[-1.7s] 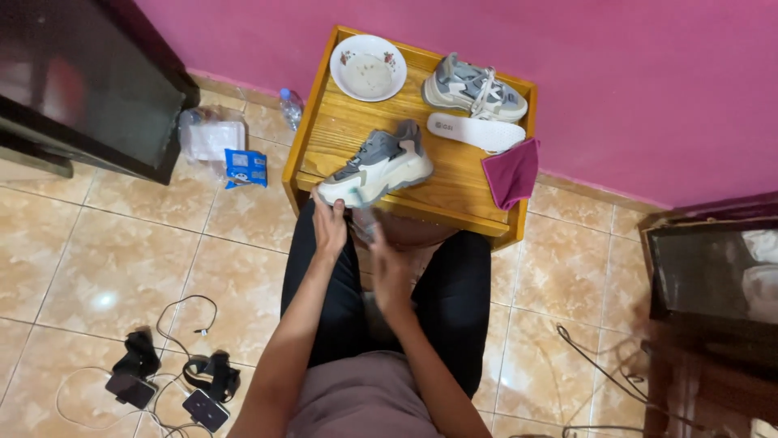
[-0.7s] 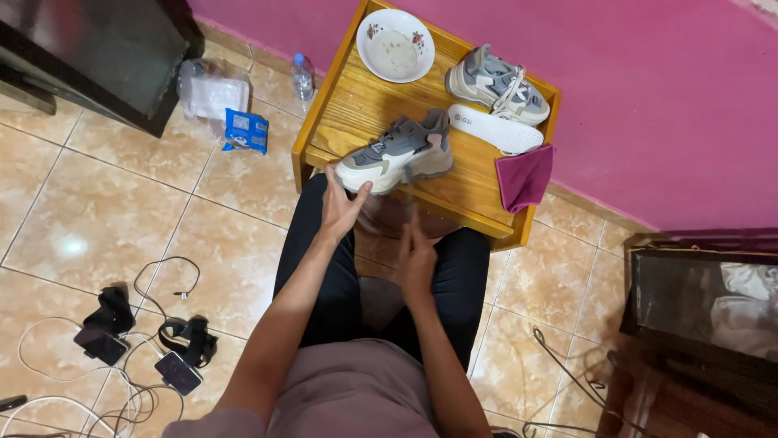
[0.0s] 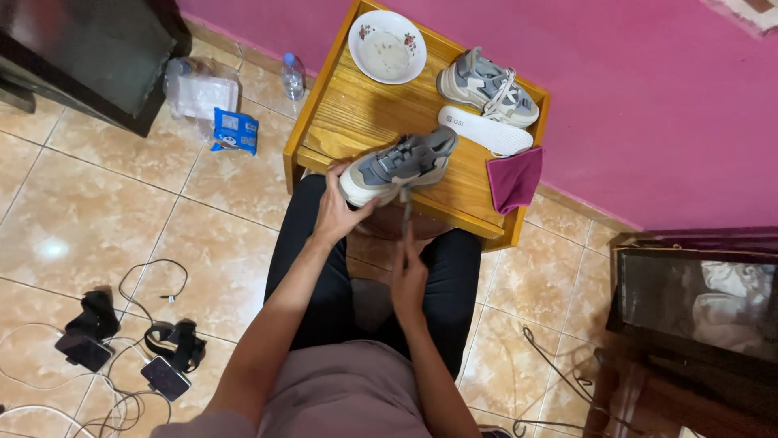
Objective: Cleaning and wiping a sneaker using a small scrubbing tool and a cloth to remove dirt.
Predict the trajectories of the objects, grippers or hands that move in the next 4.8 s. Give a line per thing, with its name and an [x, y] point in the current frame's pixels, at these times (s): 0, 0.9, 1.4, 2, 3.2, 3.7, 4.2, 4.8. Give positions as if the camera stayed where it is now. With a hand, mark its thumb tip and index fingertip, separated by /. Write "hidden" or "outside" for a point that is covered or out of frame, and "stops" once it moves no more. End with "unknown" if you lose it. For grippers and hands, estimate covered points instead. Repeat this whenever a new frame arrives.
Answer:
toothbrush: [406, 215] [403, 225] [403, 224] [402, 223] [404, 223] [405, 223] [378, 219] [381, 204]
left hand: [381, 200]/[349, 163] [344, 187]/[353, 161] [345, 185]/[351, 162] [351, 191]/[353, 162] [347, 189]/[353, 163] [347, 186]/[353, 163] [387, 208]/[361, 166] [385, 209]/[360, 165]
right hand: [401, 247]/[412, 222] [404, 247]/[408, 227] [404, 247]/[407, 228] [405, 247]/[408, 227] [406, 247]/[409, 228] [406, 247]/[409, 228] [386, 255]/[388, 228] [390, 233]/[391, 206]

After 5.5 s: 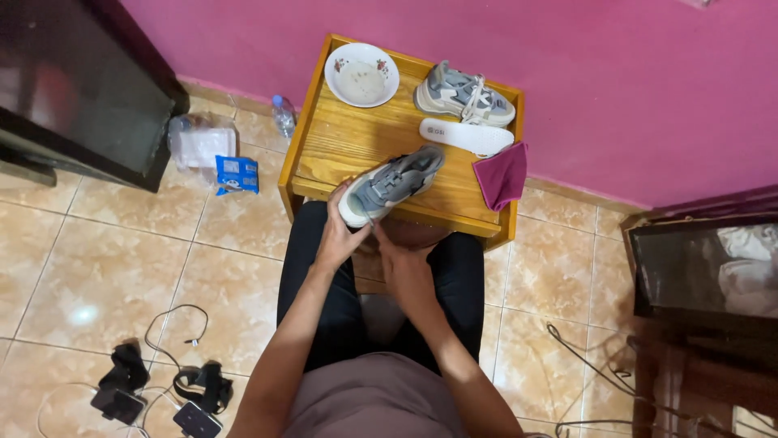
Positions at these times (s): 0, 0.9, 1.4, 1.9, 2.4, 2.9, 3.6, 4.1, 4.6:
gray and white sneaker without laces: [389, 186] [375, 178] [373, 174] [373, 175] [376, 179] [375, 178] [384, 192] [390, 197] [399, 202]
toothbrush: [370, 221] [416, 204] [401, 190] [407, 187] [414, 194] [401, 190] [383, 217] [388, 218] [396, 225]
left hand: [376, 222]/[348, 185] [348, 201]/[323, 188] [345, 190]/[314, 179] [342, 193]/[319, 180] [345, 199]/[321, 186] [348, 198]/[325, 185] [368, 220]/[342, 187] [377, 230]/[352, 195] [380, 242]/[362, 204]
right hand: [382, 250]/[376, 223] [419, 238]/[419, 211] [401, 220]/[404, 191] [405, 224]/[414, 198] [409, 222]/[413, 201] [400, 214]/[399, 198] [398, 253]/[396, 229] [408, 250]/[403, 222] [403, 256]/[404, 255]

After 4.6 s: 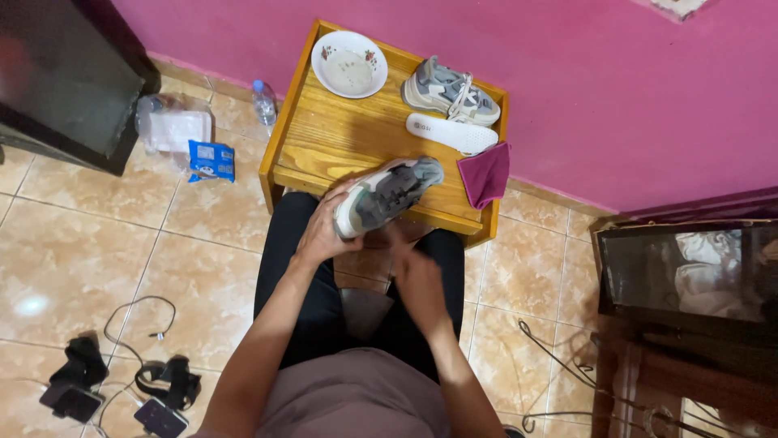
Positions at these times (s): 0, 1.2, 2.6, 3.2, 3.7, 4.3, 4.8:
gray and white sneaker without laces: [387, 196] [383, 190] [376, 184] stops
toothbrush: [383, 219] [355, 229] [356, 230] [355, 239] [359, 236] [349, 229] [347, 225]
left hand: [365, 236]/[349, 196] [367, 228]/[347, 188] [362, 220]/[336, 183] stops
right hand: [390, 250]/[390, 250] [374, 262]/[365, 234] [370, 271]/[367, 245] [367, 271]/[363, 244] [371, 272]/[368, 248] [359, 260]/[355, 236] [359, 261]/[355, 237]

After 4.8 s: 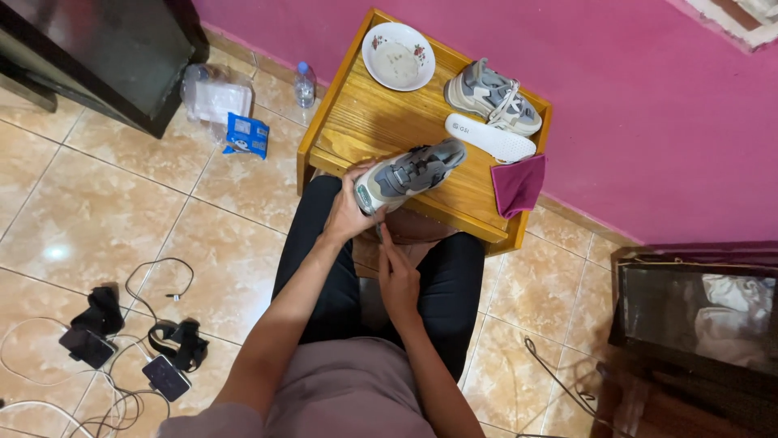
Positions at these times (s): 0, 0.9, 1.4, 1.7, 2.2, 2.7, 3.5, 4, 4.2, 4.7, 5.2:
gray and white sneaker without laces: [407, 176] [406, 176] [406, 178] [409, 177] [407, 173] [406, 172] [401, 167] [402, 166] [401, 166] [400, 166] [383, 162]
toothbrush: [376, 214] [382, 213] [375, 231] [379, 219] [354, 237] [394, 223] [412, 222] [407, 223] [390, 220] [383, 208] [402, 172]
left hand: [392, 205]/[368, 167] [389, 206]/[368, 168] [392, 207]/[368, 169] [394, 208]/[370, 169] [390, 202]/[366, 165] [387, 202]/[366, 163] [349, 174]/[356, 151] [348, 177]/[358, 151] [378, 193]/[358, 152] [381, 200]/[354, 154] [361, 174]/[328, 152]
right hand: [382, 251]/[382, 227] [387, 252]/[390, 228] [384, 265]/[382, 244] [386, 254]/[385, 231] [370, 273]/[364, 257] [396, 262]/[399, 237] [413, 251]/[417, 233] [408, 251]/[413, 232] [394, 257]/[397, 232] [392, 244]/[390, 219] [407, 215]/[410, 192]

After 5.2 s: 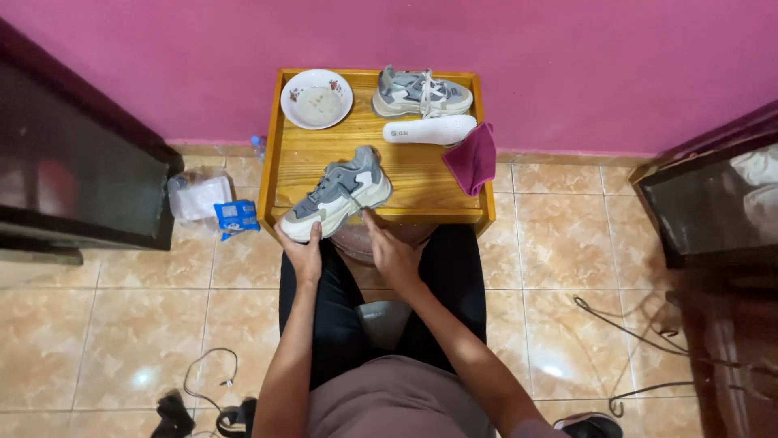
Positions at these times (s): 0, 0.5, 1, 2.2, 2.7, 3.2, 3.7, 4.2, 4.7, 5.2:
gray and white sneaker without laces: [338, 197] [337, 200] [342, 201] [349, 200] [346, 199] [337, 206] [337, 211] [353, 221] [364, 215] [372, 211]
toothbrush: [353, 200] [389, 201] [369, 122] [337, 106] stops
magenta cloth: [472, 158] [472, 158] [472, 158] [472, 158] [472, 159] [379, 169] [380, 217] [377, 210] [379, 234] [369, 243]
left hand: [321, 216]/[286, 209] [315, 216]/[281, 209] [344, 225]/[292, 199] [352, 231]/[302, 203] [352, 236]/[295, 220] [354, 236]/[299, 231] [358, 242]/[301, 233] [371, 253]/[320, 239] [373, 260]/[339, 233] [371, 250]/[339, 230]
right hand: [373, 236]/[366, 214] [393, 230]/[394, 210] [388, 132]/[387, 126] [376, 119]/[376, 106] [473, 163]/[489, 158] [380, 186]/[393, 166] [392, 209]/[400, 190] [373, 238]/[362, 210] [367, 265]/[362, 235] [371, 275]/[343, 268]

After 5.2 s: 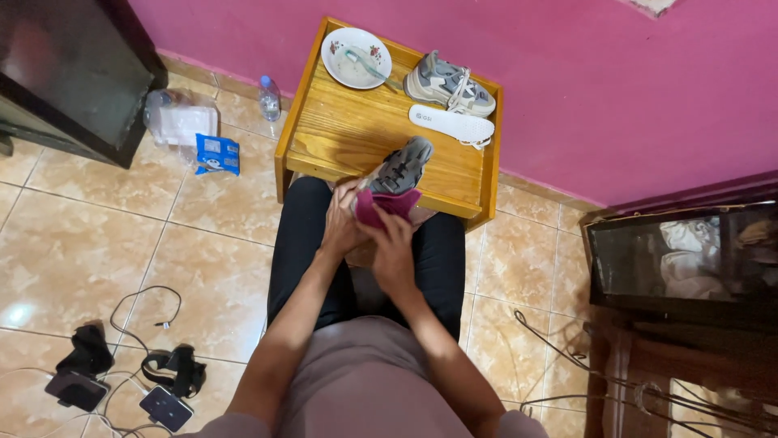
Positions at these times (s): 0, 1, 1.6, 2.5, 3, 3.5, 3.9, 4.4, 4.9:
gray and white sneaker without laces: [394, 178] [380, 175] [372, 173] [379, 176] [378, 171] [379, 176] [364, 165] [367, 162] [363, 178]
magenta cloth: [387, 206] [407, 211] [404, 225] [402, 185] [438, 197] [401, 186] [438, 182] [382, 196] [417, 208]
left hand: [380, 215]/[359, 186] [382, 218]/[345, 181] [378, 210]/[330, 177] [382, 217]/[342, 187] [376, 208]/[329, 175] [378, 216]/[344, 185] [360, 195]/[308, 172] [361, 190]/[309, 167] [332, 143]/[342, 142]
right hand: [383, 236]/[357, 223] [426, 210]/[424, 211] [418, 231]/[427, 208] [390, 209]/[398, 180] [464, 192]/[464, 179] [386, 201]/[393, 175] [459, 182]/[462, 168] [374, 209]/[373, 186] [439, 208]/[436, 200]

